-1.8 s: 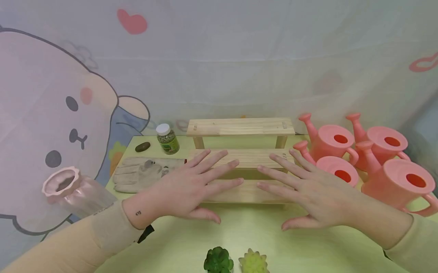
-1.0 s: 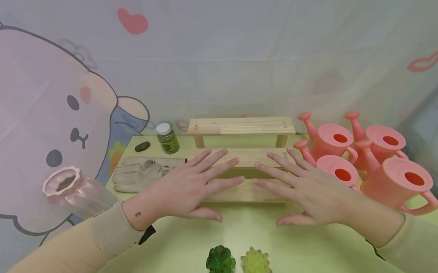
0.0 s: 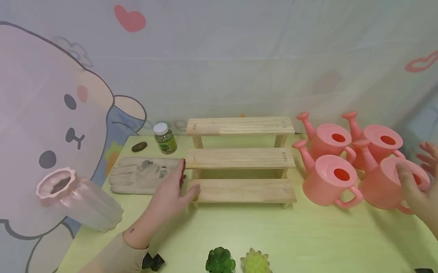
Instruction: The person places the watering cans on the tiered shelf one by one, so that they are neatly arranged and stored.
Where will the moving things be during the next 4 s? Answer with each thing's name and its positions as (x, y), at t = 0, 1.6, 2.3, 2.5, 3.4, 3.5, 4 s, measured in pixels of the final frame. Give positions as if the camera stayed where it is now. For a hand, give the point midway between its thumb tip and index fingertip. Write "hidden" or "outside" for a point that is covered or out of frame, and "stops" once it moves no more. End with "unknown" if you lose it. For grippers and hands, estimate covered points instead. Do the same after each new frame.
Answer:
pink watering can: (391, 184) (395, 185) (393, 153) (392, 137) (226, 105) (220, 105) (209, 105)
left hand: (191, 168) (199, 179) stops
right hand: (395, 152) (406, 196) unknown

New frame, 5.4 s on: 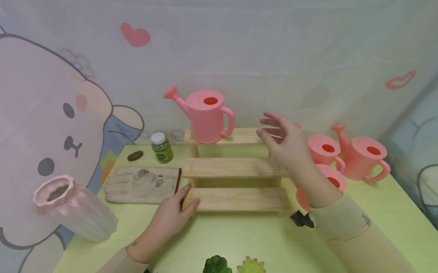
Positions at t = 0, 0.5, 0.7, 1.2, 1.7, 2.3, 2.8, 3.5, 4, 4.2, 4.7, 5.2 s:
pink watering can: (323, 187) (323, 187) (323, 187) (323, 187) (323, 187) (323, 187) (323, 190) (332, 187) (343, 155) (332, 141) (294, 123) (278, 115)
right hand: (255, 123) (299, 147) (317, 157) (332, 180) (335, 193) (332, 199) (330, 201) (343, 197) (355, 167) (349, 154) (309, 135) (291, 125)

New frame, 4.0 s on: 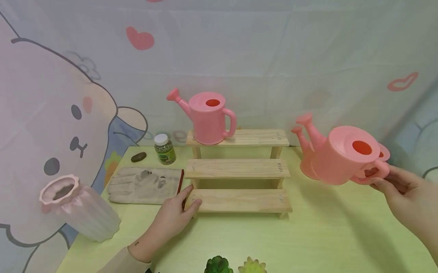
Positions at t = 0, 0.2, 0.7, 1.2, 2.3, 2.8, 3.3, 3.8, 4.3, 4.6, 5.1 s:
pink watering can: (344, 155) (333, 142) (295, 124) (279, 116) (274, 119) stops
pink watering can: (380, 157) (380, 157) (380, 157) (380, 157) (380, 157) (380, 157) (380, 157) (380, 157) (380, 157) (380, 157) (369, 162)
right hand: (358, 169) (351, 156) (311, 137) (293, 126) (287, 128) (316, 125) (363, 134) (382, 153) (374, 165) (371, 169) (372, 172)

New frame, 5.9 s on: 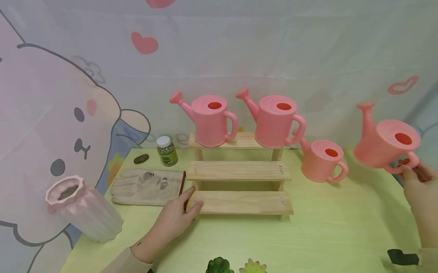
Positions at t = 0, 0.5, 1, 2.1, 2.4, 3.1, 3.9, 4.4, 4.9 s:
pink watering can: (386, 144) (396, 115) (344, 111) (216, 152) (210, 154) (209, 159) stops
right hand: (389, 158) (401, 136) (355, 140) (237, 163) (230, 162) (226, 165) (227, 167) (254, 156) (315, 145)

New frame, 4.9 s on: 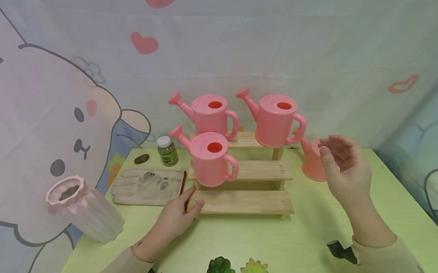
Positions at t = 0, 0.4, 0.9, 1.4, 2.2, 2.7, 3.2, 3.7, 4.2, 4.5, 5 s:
pink watering can: (315, 162) (315, 162) (315, 162) (315, 162) (329, 155) (370, 123) (357, 123) (296, 144) (282, 152) (277, 156) (276, 157)
right hand: (316, 144) (334, 148) (337, 157) (333, 164) (335, 163) (370, 146) (360, 151) (310, 167) (293, 172) (289, 173) (288, 172)

